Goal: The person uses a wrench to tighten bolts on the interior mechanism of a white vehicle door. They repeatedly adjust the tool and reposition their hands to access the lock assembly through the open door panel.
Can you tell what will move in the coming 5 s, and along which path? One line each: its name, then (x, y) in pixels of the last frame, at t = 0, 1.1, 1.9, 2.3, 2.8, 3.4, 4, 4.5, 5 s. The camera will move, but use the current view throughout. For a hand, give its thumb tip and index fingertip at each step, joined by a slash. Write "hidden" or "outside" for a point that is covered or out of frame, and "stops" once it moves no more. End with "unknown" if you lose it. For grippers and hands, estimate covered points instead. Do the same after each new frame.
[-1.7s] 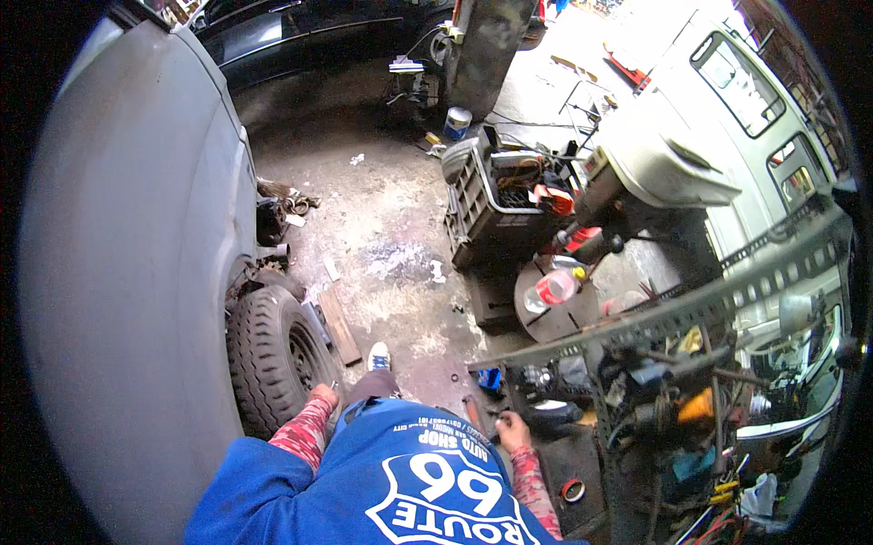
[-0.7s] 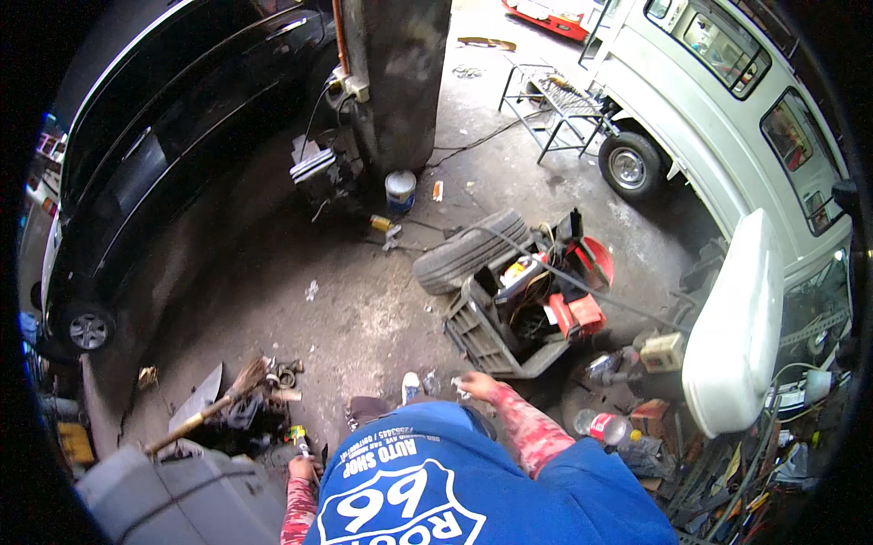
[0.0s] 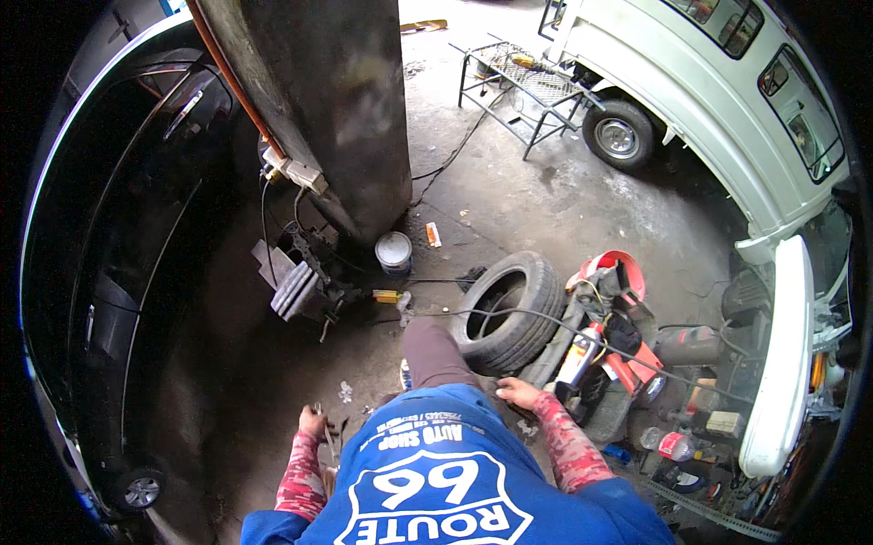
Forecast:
silver combination wrench: (325, 428) (497, 75) (434, 1) outside outside outside outside hidden hidden
left hand: (324, 416)/(318, 412) (497, 75)/(495, 79) outside/(435, 4) outside outside outside outside outside outside
right hand: (495, 393)/(498, 384) (507, 71)/(503, 74) outside/(435, 2) outside outside outside outside outside (588, 23)/(586, 23)

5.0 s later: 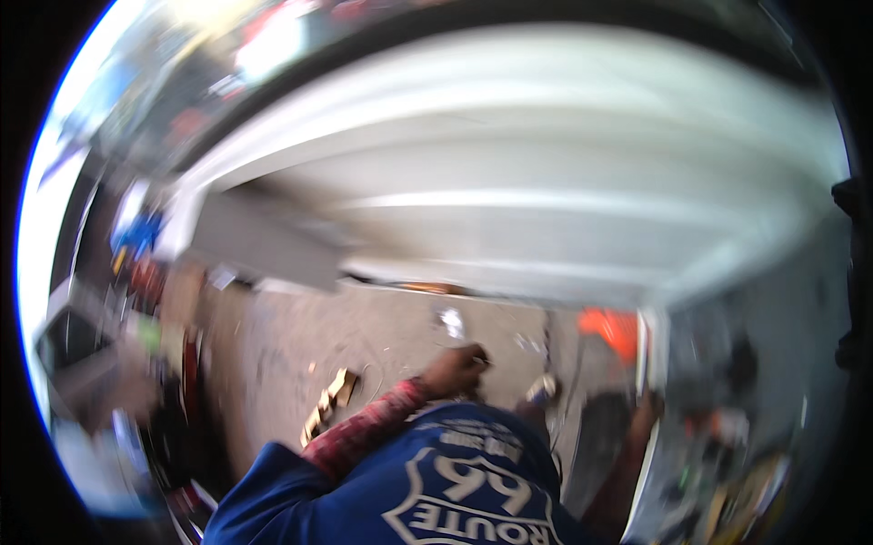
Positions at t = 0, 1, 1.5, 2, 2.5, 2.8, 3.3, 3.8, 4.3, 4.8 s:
silver combination wrench: hidden (230, 283) (231, 282) (228, 279) (229, 281) (224, 283) (142, 216) stops
black door latch with chrome handle: (240, 280) (247, 270) (250, 266) (253, 269) (251, 268) (243, 268) (264, 272) (260, 272) (257, 268) (264, 271)
left hand: (486, 370)/(486, 367) (259, 284)/(228, 267) (251, 289)/(228, 261) (253, 283)/(226, 259) (253, 285)/(227, 263) (243, 289)/(224, 265) (151, 209)/(149, 196) (152, 208)/(154, 203) (153, 201)/(159, 204) (152, 201)/(152, 201)
right hand: (644, 393)/(638, 399) (252, 292)/(276, 252) (265, 288)/(274, 262) (271, 296)/(279, 278) (263, 295)/(265, 271) (254, 285)/(264, 251) (273, 298)/(280, 276) (272, 294)/(274, 273) (268, 290)/(273, 264) (278, 295)/(281, 271)

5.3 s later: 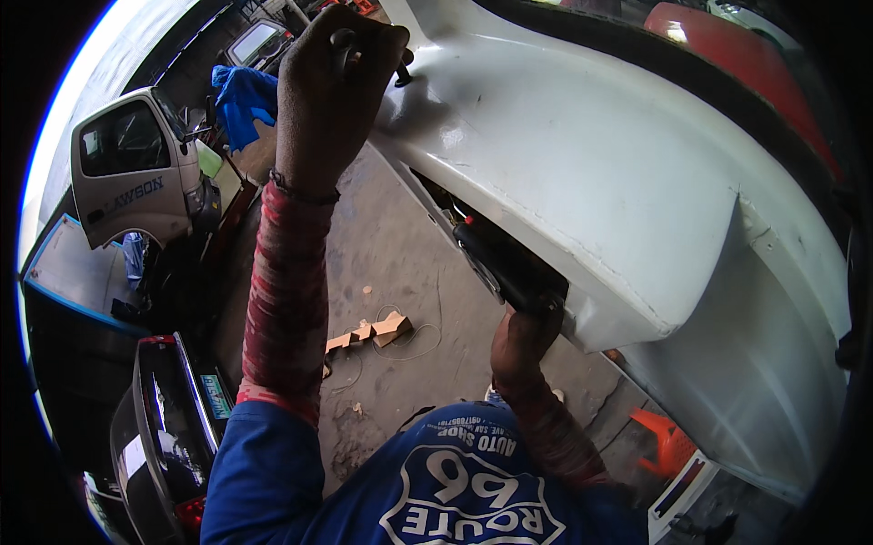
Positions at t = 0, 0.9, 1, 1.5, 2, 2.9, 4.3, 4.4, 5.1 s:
silver combination wrench: (344, 48) (322, 71) (317, 71) (322, 50) (322, 49) (313, 154) (449, 296) (449, 291) (450, 286)
black door latch with chrome handle: (502, 268) (489, 280) (488, 282) (487, 284) (486, 281) (499, 272) stops
black door lock knob: (402, 67) (383, 81) (383, 81) (376, 75) (389, 77) (387, 56) stops
left hand: (399, 42)/(399, 37) (375, 51)/(386, 44) (374, 53)/(385, 49) (370, 52)/(381, 65) (384, 39)/(391, 47) (309, 63)/(324, 57) (478, 304)/(453, 227) (488, 306)/(452, 225) (499, 307)/(454, 231)
right hand: (504, 313)/(519, 281) (503, 324)/(496, 316) (502, 326)/(497, 314) (506, 317)/(494, 275) (503, 314)/(498, 271) (511, 331)/(520, 267) (530, 312)/(532, 268) (536, 310)/(532, 272) (520, 317)/(529, 285)

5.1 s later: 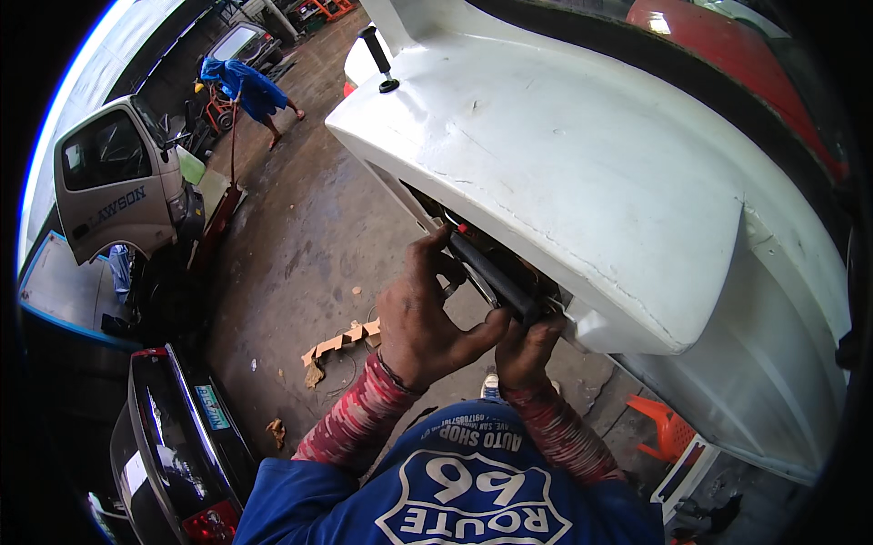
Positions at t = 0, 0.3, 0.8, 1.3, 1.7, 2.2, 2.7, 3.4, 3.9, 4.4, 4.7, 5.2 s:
silver combination wrench: (447, 290) (447, 303) (437, 309) (429, 314) (453, 361) (422, 338) (469, 379) (368, 297) (428, 274) (545, 261) hidden hidden
black door latch with chrome handle: (494, 277) (493, 278) (493, 275) (500, 275) (504, 269) (505, 273) (490, 291) (505, 295) (500, 290) (502, 307) (506, 313) (500, 333)
left hand: (498, 310)/(449, 234) (485, 309)/(452, 245) (502, 314)/(447, 232) (436, 312)/(449, 308) (449, 341)/(473, 350) (425, 338)/(445, 336) (467, 373)/(487, 379) (346, 308)/(378, 282) (406, 296)/(425, 263) (485, 263)/(524, 242) (525, 262)/(555, 246) (518, 283)/(555, 268)
right hand: (519, 317)/(525, 284) (515, 315)/(529, 297) (520, 328)/(523, 291) (514, 331)/(535, 288) (540, 314)/(559, 260) (569, 295)/(574, 260) (562, 305)/(568, 281) (549, 314)/(545, 264) (557, 310)/(551, 273) (556, 333)/(559, 294) (557, 334)/(558, 295) (539, 350)/(545, 295)

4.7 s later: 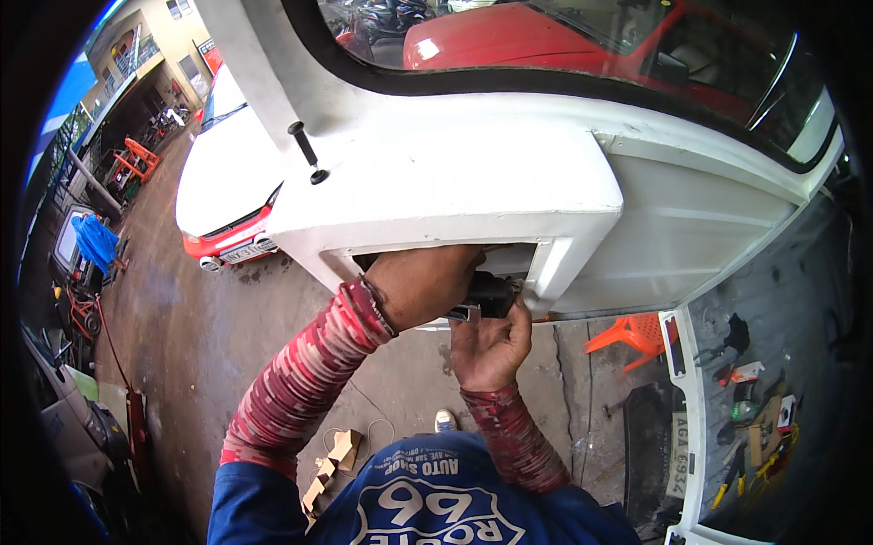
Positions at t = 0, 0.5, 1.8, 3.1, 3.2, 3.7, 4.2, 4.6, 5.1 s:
silver combination wrench: hidden hidden hidden (546, 457) (541, 479) (563, 469) (589, 359) (588, 317) (588, 289)
black door latch with chrome handle: (487, 294) (496, 307) (486, 305) (544, 351) (544, 351) (425, 322) (455, 304) (460, 311) (462, 309)
left hand: (465, 264)/(478, 241) (473, 279)/(491, 251) (439, 229)/(469, 224) (517, 534)/(551, 467) (552, 498)/(548, 479) (575, 475)/(567, 461) (587, 361)/(591, 341) (576, 317)/(583, 302) (568, 299)/(580, 275)
right hand: (519, 299)/(499, 276) (519, 316)/(491, 281) (520, 310)/(497, 277) (596, 365)/(566, 345) (553, 371)/(522, 342) (447, 316)/(449, 289) (421, 323)/(448, 268) (432, 327)/(456, 277) (431, 327)/(456, 274)

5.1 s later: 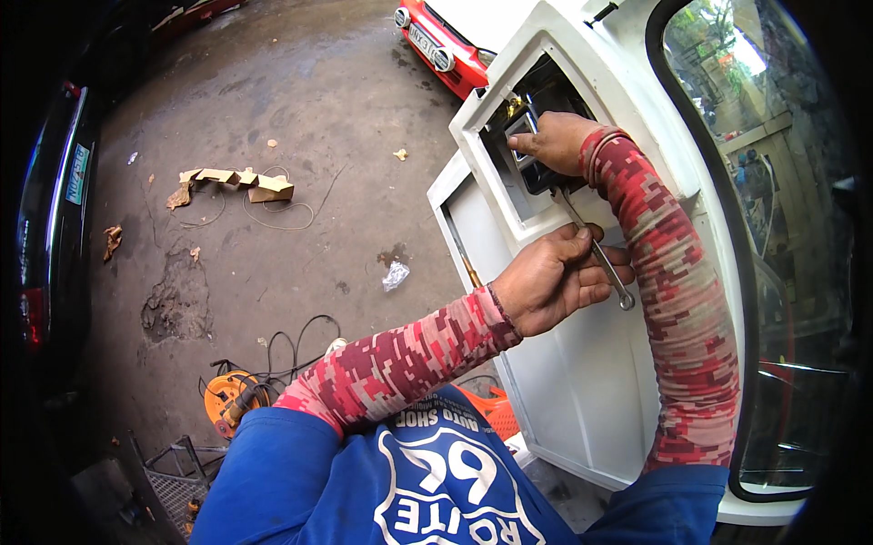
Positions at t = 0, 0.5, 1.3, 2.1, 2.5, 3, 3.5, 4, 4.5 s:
silver combination wrench: (595, 247) (585, 251) (536, 232) (536, 271) (559, 264) (586, 255) (578, 258) (535, 235) (505, 248)
black door latch with chrome handle: (535, 154) (532, 150) (531, 148) (525, 147) (530, 153) (528, 153) (528, 151) (522, 145) (515, 137)
left hand: (583, 228)/(601, 237) (582, 230)/(596, 242) (536, 237)/(542, 250) (537, 273)/(540, 283) (567, 254)/(574, 268) (588, 238)/(606, 248) (580, 242)/(595, 252) (532, 240)/(533, 242) (506, 246)/(499, 256)
right hand: (506, 140)/(546, 156) (516, 168)/(548, 158) (510, 163)/(530, 160) (509, 172)/(528, 161) (514, 170)/(539, 162) (505, 175)/(537, 165) (506, 169)/(542, 158) (503, 173)/(529, 160) (498, 166)/(520, 162)

